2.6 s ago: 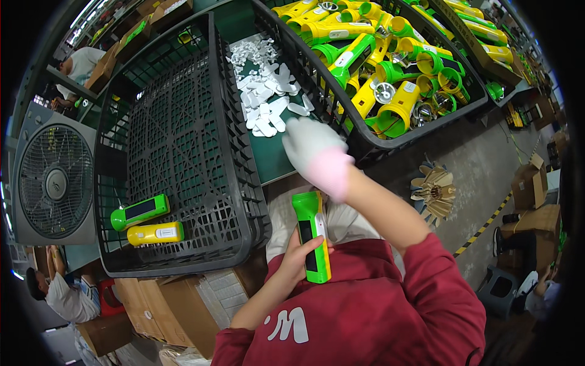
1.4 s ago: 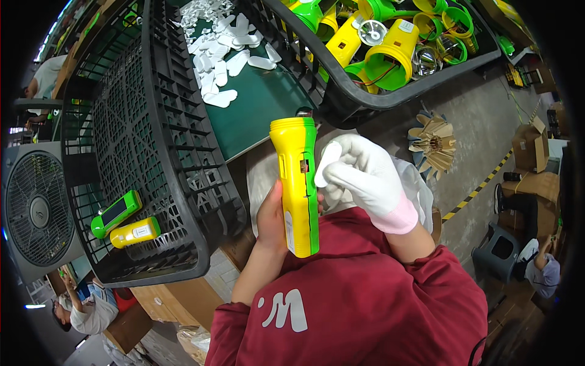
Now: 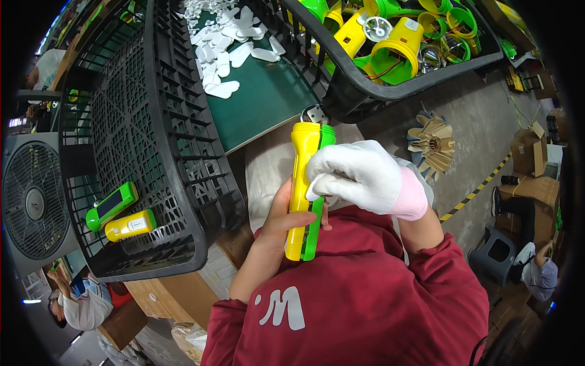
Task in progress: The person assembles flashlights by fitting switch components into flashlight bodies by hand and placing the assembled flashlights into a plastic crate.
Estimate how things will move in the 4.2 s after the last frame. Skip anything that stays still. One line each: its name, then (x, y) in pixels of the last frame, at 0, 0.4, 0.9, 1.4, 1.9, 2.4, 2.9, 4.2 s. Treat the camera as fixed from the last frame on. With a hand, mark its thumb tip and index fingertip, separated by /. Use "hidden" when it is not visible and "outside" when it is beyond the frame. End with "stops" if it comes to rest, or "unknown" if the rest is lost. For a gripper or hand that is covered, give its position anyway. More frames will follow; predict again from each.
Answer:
green and yellow flashlight body: (309, 190) (308, 191) (303, 200) (292, 227) (293, 226) (292, 220) (311, 209) (292, 205)
white oval switch cover: (314, 189) (312, 190) (309, 193) (302, 215) (305, 212) (292, 214) (298, 207) hidden
left hand: (312, 216)/(318, 172) (315, 220)/(317, 170) (315, 210)/(311, 177) (312, 226)/(317, 197) (311, 222)/(317, 202) (299, 215)/(306, 197) (299, 203)/(323, 196) (297, 198)/(304, 197)
right hand: (324, 187)/(323, 180) (320, 190)/(317, 181) (315, 185)/(319, 144) (300, 202)/(298, 192) (297, 193)/(292, 182) (293, 191)/(289, 174) (302, 191)/(290, 176) (206, 12)/(211, 7)

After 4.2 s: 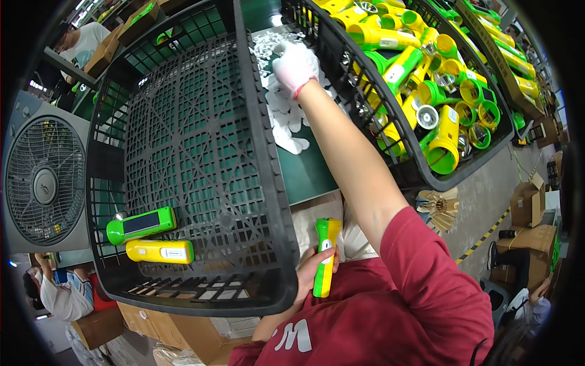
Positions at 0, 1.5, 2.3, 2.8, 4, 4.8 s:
green and yellow flashlight body: (325, 257) (339, 247) (374, 258) (378, 263) (388, 260) (390, 273)
small white switch button: hidden (349, 252) (384, 254) (386, 249) (379, 263) (374, 274)
left hand: (332, 251)/(336, 250) (347, 261)/(342, 234) (370, 261)/(358, 234) (354, 259)/(365, 237) (363, 276)/(364, 242) (361, 292)/(370, 255)
right hand: (277, 59)/(280, 53) (356, 250)/(355, 252) (384, 260)/(379, 251) (390, 258)/(389, 248) (377, 264)/(380, 241) (368, 278)/(364, 247)

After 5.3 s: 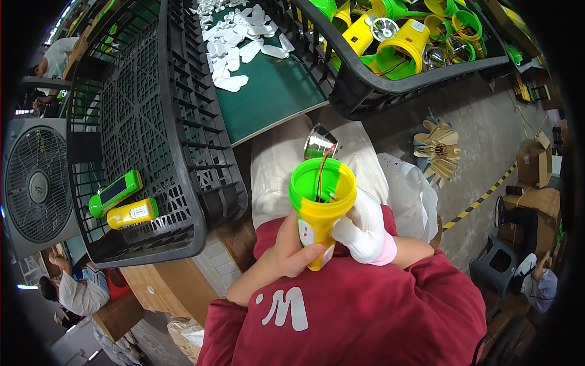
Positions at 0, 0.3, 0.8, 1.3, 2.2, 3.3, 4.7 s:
green and yellow flashlight body: (319, 218) (320, 221) (325, 221) (341, 226) (119, 165) stops
green and yellow flashlight body: hidden hidden hidden hidden outside (421, 95) (297, 184)
left hand: (314, 251)/(323, 200) (315, 255)/(322, 204) (320, 255)/(325, 205) (323, 278)/(308, 198) (109, 155)/(101, 169) (325, 253)/(308, 161) (277, 194)/(300, 171)
right hand: (328, 233)/(315, 194) (322, 240)/(314, 197) (332, 232)/(317, 183) (334, 242)/(314, 196) (428, 27)/(424, 20) (377, 138)/(366, 80) (292, 136)/(311, 123)

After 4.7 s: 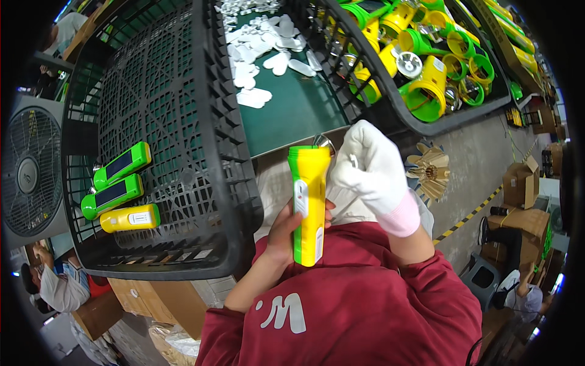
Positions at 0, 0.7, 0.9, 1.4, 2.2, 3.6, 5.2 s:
green and yellow flashlight body: (309, 203) (319, 197) (320, 197) (325, 200) (333, 214) (328, 210) (309, 222)
white oval switch cover: (352, 163) (371, 187) (362, 188) (351, 197) (354, 216) (341, 206) hidden
left hand: (298, 214)/(315, 191) (319, 204)/(327, 179) (326, 206)/(328, 180) (346, 227)/(337, 185) (345, 238)/(348, 197) (344, 216)/(342, 193) (297, 201)/(314, 200)
right hand: (330, 163)/(345, 151) (372, 190)/(366, 174) (370, 191)/(358, 175) (361, 193)/(352, 179) (365, 215)/(364, 213) (356, 207)/(364, 159) (258, 32)/(261, 26)

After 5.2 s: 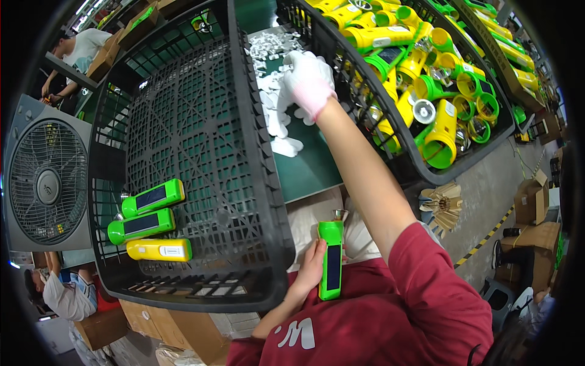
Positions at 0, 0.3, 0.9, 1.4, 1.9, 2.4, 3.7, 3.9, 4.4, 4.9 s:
green and yellow flashlight body: (330, 259) (321, 255) (321, 258) (338, 256) (327, 259) (332, 265) (342, 260) (345, 261) (350, 267) (352, 272)
small white switch button: hidden hidden hidden (367, 256) (376, 252) (373, 259) (363, 252) (363, 254) (369, 269) hidden
left hand: (320, 240)/(334, 238) (314, 239)/(324, 236) (326, 253)/(330, 244) (347, 255)/(357, 235) (321, 247)/(345, 219) (315, 262)/(353, 226) (337, 246)/(362, 236) (340, 248)/(367, 240) (347, 270)/(364, 241) (346, 279)/(363, 248)
right hand: (284, 81)/(286, 75) (270, 79)/(274, 76) (293, 146)/(297, 144) (373, 249)/(373, 242) (380, 256)/(378, 249) (378, 264)/(382, 252) (366, 252)/(366, 223) (366, 257)/(360, 221) (366, 268)/(359, 227) (372, 273)/(365, 230)

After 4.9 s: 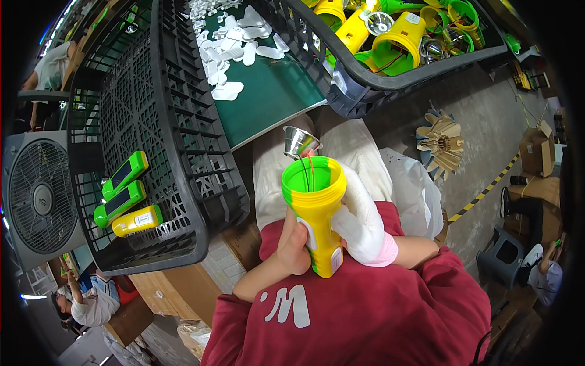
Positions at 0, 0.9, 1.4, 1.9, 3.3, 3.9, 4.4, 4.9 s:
green and yellow flashlight body: (318, 218) (77, 183) (116, 155) (121, 153) stops
green and yellow flashlight body: outside outside outside outside (294, 187) (305, 177) (304, 180) (310, 182)
white oval switch cover: hidden hidden hidden hidden (312, 145) (333, 161) (334, 156) (326, 170)
left hand: (295, 226)/(324, 187) (52, 164)/(67, 155) (105, 141)/(113, 156) (130, 224)/(128, 200) (273, 174)/(298, 168) (281, 175)/(313, 162) (289, 177)/(306, 161) (324, 204)/(314, 161)
right hand: (329, 217)/(318, 164) outside outside outside (312, 142)/(306, 120) (341, 156)/(334, 159) (343, 153)/(336, 148) (332, 169)/(327, 148)

